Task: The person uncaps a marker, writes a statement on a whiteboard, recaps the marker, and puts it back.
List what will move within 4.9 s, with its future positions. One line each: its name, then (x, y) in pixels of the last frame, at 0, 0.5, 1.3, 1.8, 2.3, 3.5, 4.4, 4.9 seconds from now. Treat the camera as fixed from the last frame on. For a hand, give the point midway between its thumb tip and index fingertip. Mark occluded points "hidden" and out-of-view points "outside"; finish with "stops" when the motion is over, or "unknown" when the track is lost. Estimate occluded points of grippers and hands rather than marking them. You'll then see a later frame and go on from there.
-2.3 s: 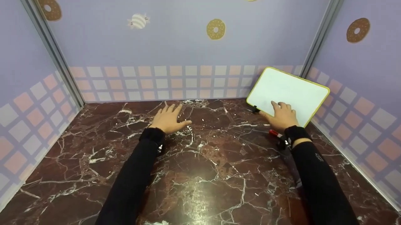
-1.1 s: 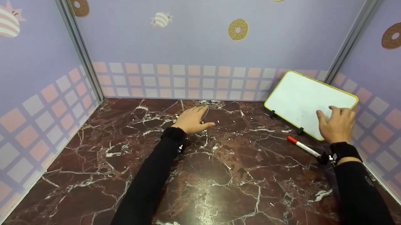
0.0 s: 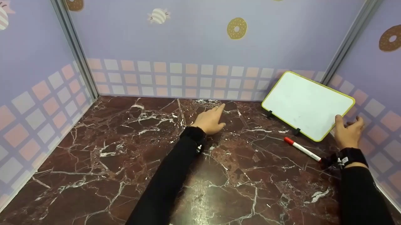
yellow-framed whiteboard: (308, 106) (309, 106) (309, 105) (309, 105) (302, 104) (255, 107) (235, 108) (229, 109)
left hand: (223, 112) (234, 115) (236, 120) (240, 117) (235, 115) (220, 105) (206, 102) (201, 104)
right hand: (346, 113) (326, 116) unknown

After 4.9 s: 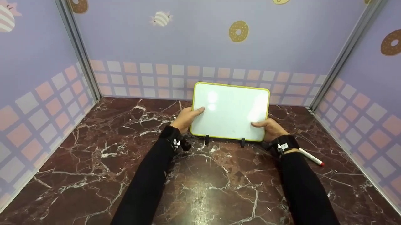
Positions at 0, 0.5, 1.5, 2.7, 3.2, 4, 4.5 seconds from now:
yellow-framed whiteboard: (230, 112) (223, 114) (219, 119) (218, 124) stops
left hand: (203, 106) (197, 110) (193, 115) (190, 120) stops
right hand: (246, 118) (241, 120) (238, 125) (237, 130) stops

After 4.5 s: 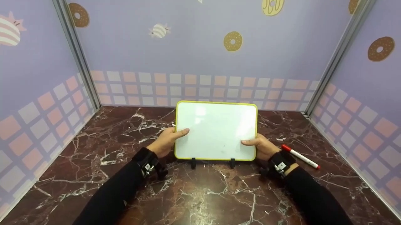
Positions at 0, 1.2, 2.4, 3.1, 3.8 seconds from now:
white marker with red end: (303, 158) (303, 158) (303, 158) (303, 156) (294, 148)
red marker cap: (286, 148) (286, 148) (286, 148) (287, 147) (283, 135)
right hand: (236, 136) (270, 125) (286, 148) (295, 154) (286, 145)

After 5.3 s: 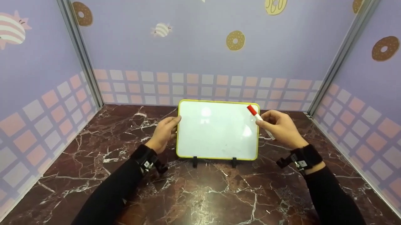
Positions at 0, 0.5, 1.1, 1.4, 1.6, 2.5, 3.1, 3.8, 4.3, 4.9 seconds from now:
white marker with red end: (264, 125) (247, 125) (232, 133) (226, 139) (223, 142) (220, 145) (220, 146) (219, 146) (219, 146) (239, 132)
red marker cap: (252, 110) (236, 115) (219, 125) (212, 132) (209, 136) (209, 145) (210, 145) (208, 145) (209, 145) (189, 122)
left hand: (180, 117) (168, 106) (195, 119) (205, 127) (208, 133) (210, 145) (208, 145) (206, 145) (206, 146) (188, 124)
right hand: (255, 120) (241, 124) (225, 132) (219, 138) (217, 141) (213, 146) (214, 147) (214, 147) (215, 147) (236, 134)

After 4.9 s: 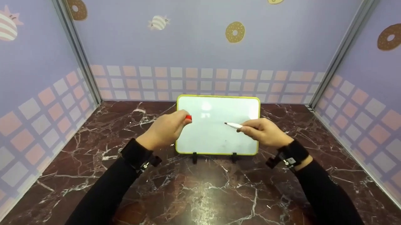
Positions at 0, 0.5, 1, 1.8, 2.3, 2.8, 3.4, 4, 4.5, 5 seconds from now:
white marker with red end: (240, 127) (236, 129) (238, 127) (242, 121) (243, 118) (241, 116) (231, 122) (223, 130) (219, 137) (217, 141)
red marker cap: (189, 117) (184, 114) (171, 114) (159, 126) (156, 131) (155, 132) stops
left hand: (188, 119) (183, 114) (171, 112) (158, 126) (155, 132) (155, 132) (153, 110) (185, 109) (202, 130) (203, 136)
right hand: (237, 129) (234, 130) (235, 129) (239, 123) (240, 119) (237, 118) (227, 124) (218, 131) (214, 138) (211, 143)

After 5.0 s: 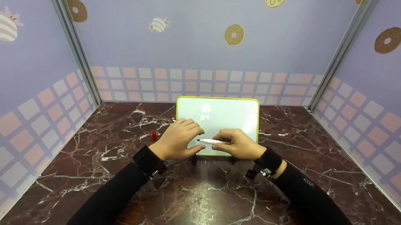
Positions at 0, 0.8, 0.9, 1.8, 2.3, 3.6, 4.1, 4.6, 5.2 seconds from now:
white marker with red end: (216, 142) (216, 142) (216, 142) (220, 136) (222, 138) (224, 135) stops
left hand: (202, 137) (203, 141) (202, 141) (202, 140) (205, 141) (179, 109) (183, 117) (183, 120) (184, 123)
right hand: (210, 144) (210, 144) (210, 144) (213, 135) (211, 138) (213, 135) stops

